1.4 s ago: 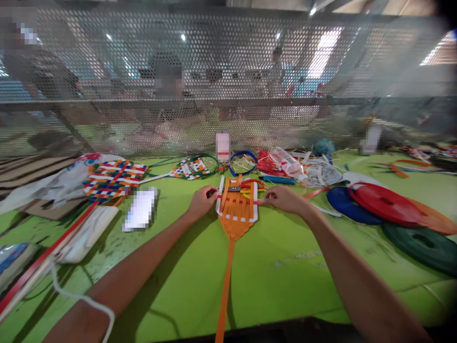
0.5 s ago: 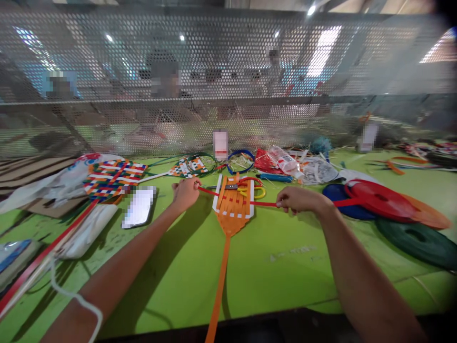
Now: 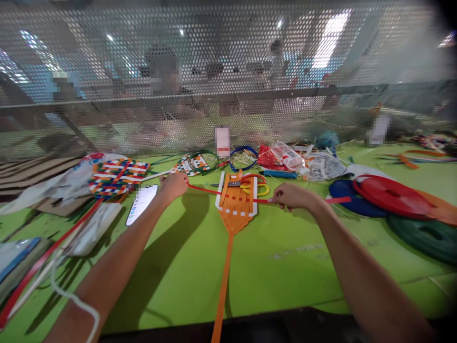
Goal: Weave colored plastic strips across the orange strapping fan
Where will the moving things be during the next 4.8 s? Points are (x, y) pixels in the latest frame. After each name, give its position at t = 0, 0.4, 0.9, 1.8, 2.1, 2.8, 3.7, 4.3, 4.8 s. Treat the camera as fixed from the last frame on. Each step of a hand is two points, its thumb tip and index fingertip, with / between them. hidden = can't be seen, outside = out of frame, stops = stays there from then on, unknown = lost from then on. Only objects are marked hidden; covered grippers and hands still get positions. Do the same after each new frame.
left hand: (184, 182)/(188, 185) (175, 180)/(178, 179) (169, 177)/(174, 176) (169, 176)/(173, 172) (170, 177)/(175, 174) (173, 178)/(177, 178) (190, 177)/(197, 174) (214, 193)/(217, 192) (208, 199)/(212, 199)
right hand: (268, 201)/(278, 206) (260, 200)/(273, 207) (258, 199)/(268, 204) (254, 197)/(264, 202) (254, 197)/(266, 202) (257, 198)/(269, 202) (265, 197)/(270, 197) (263, 202)/(262, 202) (262, 207)/(261, 207)

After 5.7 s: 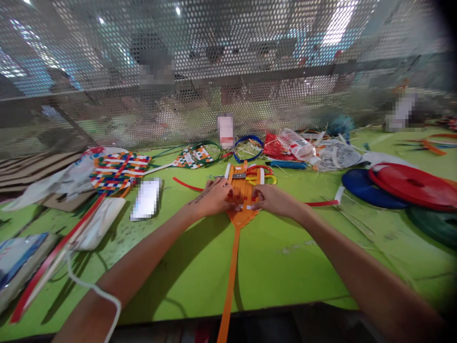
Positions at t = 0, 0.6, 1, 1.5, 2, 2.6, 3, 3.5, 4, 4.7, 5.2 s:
left hand: (240, 208)/(231, 196) (234, 203)/(230, 200) (233, 202)/(231, 202) (231, 202)/(232, 203) (250, 217)/(237, 204) (249, 217)/(237, 207) (251, 225)/(240, 209) (250, 220)/(242, 210) (237, 212)/(240, 211) (237, 210)/(241, 203) (236, 209)/(240, 206)
right hand: (254, 206)/(256, 201) (252, 211)/(255, 204) (253, 211)/(255, 205) (253, 211)/(256, 207) (255, 213)/(254, 207) (256, 213)/(253, 212) (252, 216)/(250, 212) (253, 216)/(250, 216) (256, 214)/(255, 207) (254, 214)/(259, 211) (254, 214)/(259, 212)

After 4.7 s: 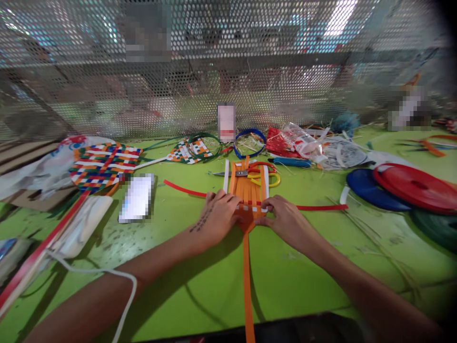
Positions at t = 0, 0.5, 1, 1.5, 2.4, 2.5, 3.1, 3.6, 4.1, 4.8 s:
right hand: (256, 215)/(261, 212) (257, 215)/(261, 213) (260, 210)/(262, 213) (259, 211)/(266, 201) (261, 209)/(268, 208) (260, 210)/(268, 208) (260, 210)/(268, 208) (259, 211)/(268, 208) (260, 210)/(268, 208) (260, 201)/(268, 207)

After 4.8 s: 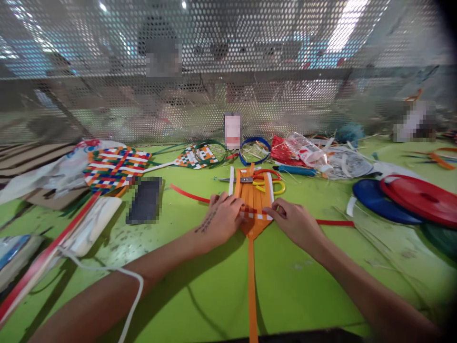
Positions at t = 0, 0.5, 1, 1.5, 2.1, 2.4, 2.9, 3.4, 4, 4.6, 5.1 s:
left hand: (244, 214)/(245, 209) (199, 159)/(183, 141) (187, 160)/(176, 155) (247, 203)/(240, 197) (261, 226)/(243, 211) (261, 225)/(242, 210) (258, 222)/(248, 212) (271, 219)/(271, 213) (273, 225)/(273, 220) (282, 235)/(276, 221) (287, 242)/(278, 217)
right hand: (265, 208)/(273, 214) (274, 202)/(282, 214) (275, 201)/(285, 214) (266, 207)/(266, 203) (260, 213)/(264, 214) (261, 213)/(264, 214) (262, 215)/(262, 220) (276, 218)/(271, 223) unknown

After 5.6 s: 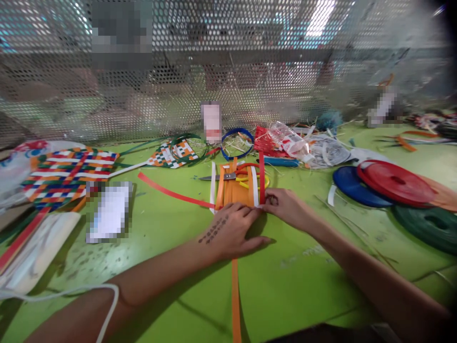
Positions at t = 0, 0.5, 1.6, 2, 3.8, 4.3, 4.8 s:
left hand: (273, 245)/(263, 213) (273, 238)/(263, 216) (270, 235)/(263, 215) (276, 240)/(265, 214) unknown

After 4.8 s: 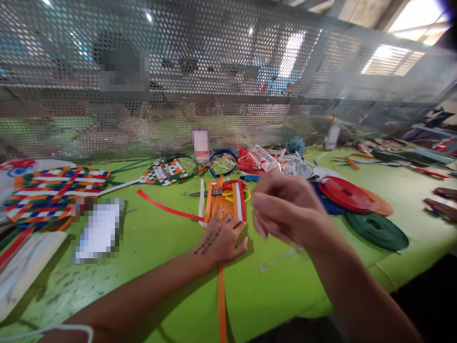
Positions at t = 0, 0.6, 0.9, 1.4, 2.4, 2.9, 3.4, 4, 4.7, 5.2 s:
left hand: (248, 239)/(245, 228) (249, 242)/(245, 229) (250, 242)/(245, 229) (246, 236)/(244, 229) (204, 230)/(204, 222) (202, 228)/(204, 222) (201, 229)/(204, 222) (201, 230)/(205, 220) stops
right hand: (244, 201)/(250, 208) (242, 222)/(253, 224) (240, 223)/(254, 224) (244, 222)/(251, 222) (242, 219)/(250, 221) (240, 204)/(249, 209) (218, 216)/(213, 218) (208, 228)/(200, 224) (208, 228)/(203, 227) (208, 228)/(201, 221)

